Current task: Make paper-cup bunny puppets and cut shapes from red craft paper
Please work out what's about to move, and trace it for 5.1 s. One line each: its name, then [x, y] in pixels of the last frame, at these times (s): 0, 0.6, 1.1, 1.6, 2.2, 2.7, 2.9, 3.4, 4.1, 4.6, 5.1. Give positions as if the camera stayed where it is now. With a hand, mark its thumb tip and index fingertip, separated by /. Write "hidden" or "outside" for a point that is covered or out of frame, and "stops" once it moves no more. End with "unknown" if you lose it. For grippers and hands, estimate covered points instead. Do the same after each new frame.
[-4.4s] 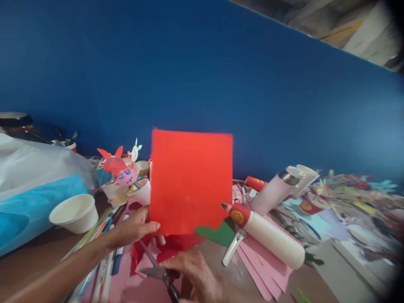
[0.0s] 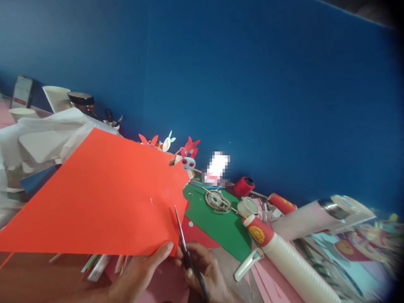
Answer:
red craft paper sheet: hidden hidden [119, 190] [139, 190] [124, 184] [138, 178] [143, 178] [149, 174] [161, 174] [170, 175] [177, 182]
right hand: [189, 276]/[180, 253] [191, 280]/[179, 253] [192, 277]/[180, 256] [193, 277]/[181, 255] [194, 280]/[181, 254] [195, 280]/[183, 256] [195, 280]/[185, 258] [194, 279]/[184, 250] [195, 280]/[183, 253] [196, 280]/[185, 254] [189, 294]/[180, 261]

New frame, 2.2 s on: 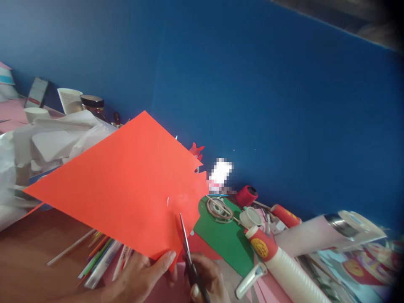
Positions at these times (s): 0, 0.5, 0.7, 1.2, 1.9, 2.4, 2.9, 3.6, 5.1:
red craft paper sheet: [129, 187] [143, 182] [148, 182] [154, 179] [165, 179] [175, 180] [182, 188] [194, 197] [203, 210]
black-handled scissors: [189, 257] [192, 259] [191, 258] [190, 256] [192, 258] [192, 259] [186, 265] [182, 270] [181, 277]
left hand: [175, 249]/[173, 280] [175, 249]/[172, 281] [174, 247]/[170, 279] [173, 250]/[168, 278] [169, 252]/[161, 276] [167, 257]/[160, 278] [152, 264]/[144, 279] [159, 254]/[141, 277] [155, 256]/[142, 266]
right hand: [197, 295]/[182, 265] [197, 294]/[185, 267] [198, 294]/[186, 269] [196, 293]/[186, 261] [198, 294]/[185, 264] [198, 295]/[187, 264] outside/[181, 272] outside/[175, 278] outside/[172, 294]

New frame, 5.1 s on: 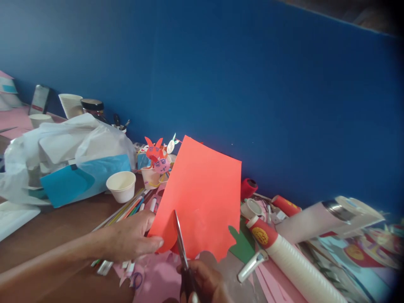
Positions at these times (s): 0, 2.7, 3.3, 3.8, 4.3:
red craft paper sheet: [202, 200] [203, 219] [202, 230] [204, 244] [204, 250]
left hand: [159, 241]/[148, 250] [172, 233]/[168, 235] [166, 243]/[161, 239] [160, 251]/[159, 241] [162, 256]/[165, 248]

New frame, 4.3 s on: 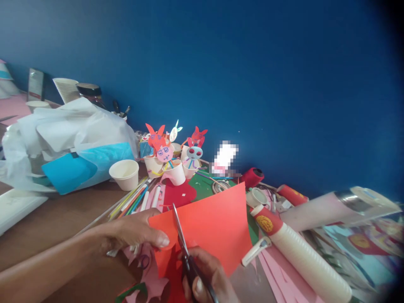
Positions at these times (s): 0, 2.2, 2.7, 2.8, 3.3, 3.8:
black-handled scissors: [186, 251] [191, 249] [195, 238] [195, 238] [198, 238] [198, 243]
right hand: [197, 284]/[182, 262] [202, 292]/[184, 259] [203, 276]/[187, 249] [203, 275]/[187, 248] [208, 282]/[189, 246] [213, 294]/[191, 252]

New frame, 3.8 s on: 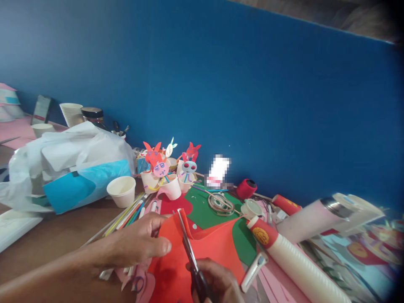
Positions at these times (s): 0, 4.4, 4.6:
left hand: [172, 249]/[175, 252] [159, 234]/[160, 237] [159, 231]/[157, 233]

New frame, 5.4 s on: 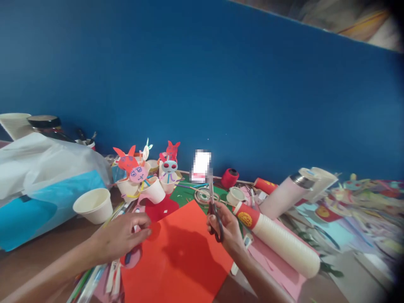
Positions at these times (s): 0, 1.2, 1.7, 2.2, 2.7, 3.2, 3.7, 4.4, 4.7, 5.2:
black-handled scissors: [213, 204] [240, 189] [237, 192] [201, 207] [205, 201] [202, 207] [201, 206] [190, 219] stops
small round red paper cutout: hidden [168, 238] [178, 239] [178, 219] [193, 220] [190, 221] [190, 224] [181, 208] stops
right hand: [211, 214]/[210, 204] [241, 199]/[235, 190] [239, 202]/[232, 192] [203, 217]/[198, 210] [199, 215]/[202, 204] [196, 222]/[199, 208] [196, 219]/[198, 208] [194, 240]/[189, 228] stops

